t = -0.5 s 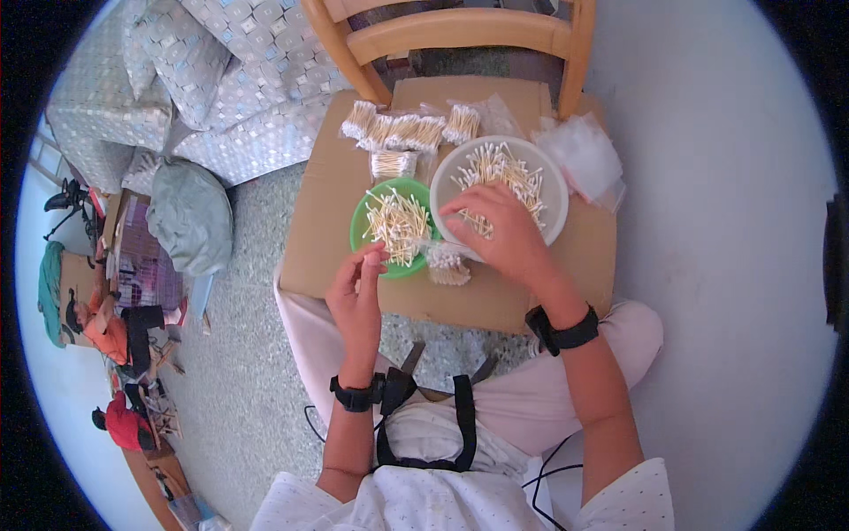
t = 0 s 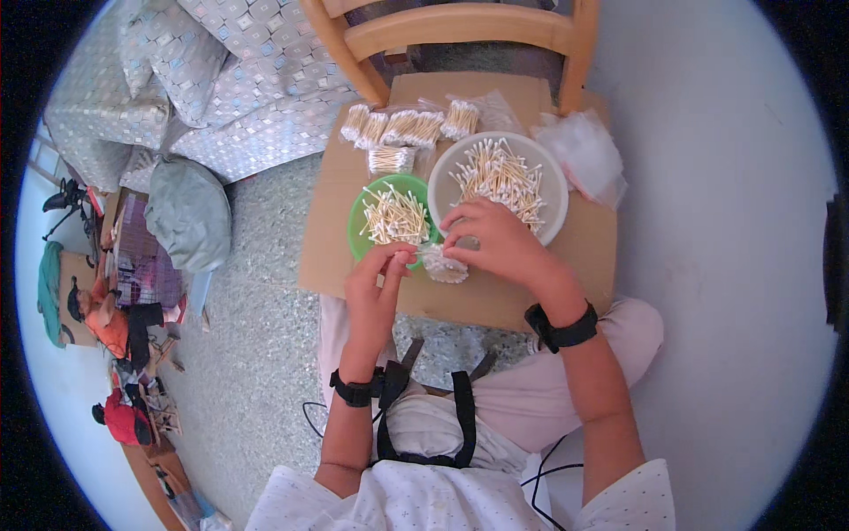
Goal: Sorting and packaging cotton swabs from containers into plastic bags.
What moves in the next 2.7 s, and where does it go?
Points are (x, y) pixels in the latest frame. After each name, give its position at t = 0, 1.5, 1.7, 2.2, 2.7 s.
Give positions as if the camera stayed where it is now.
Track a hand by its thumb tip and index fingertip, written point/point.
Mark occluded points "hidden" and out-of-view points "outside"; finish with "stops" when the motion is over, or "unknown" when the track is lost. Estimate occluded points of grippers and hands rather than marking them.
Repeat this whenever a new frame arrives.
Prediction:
single cotton swab: hidden hidden (464, 202) (423, 235) (425, 236)
right hand: (451, 255)/(455, 247) (490, 216)/(493, 206) (465, 204)/(469, 195) (442, 228)/(436, 220) (432, 241)/(424, 236)

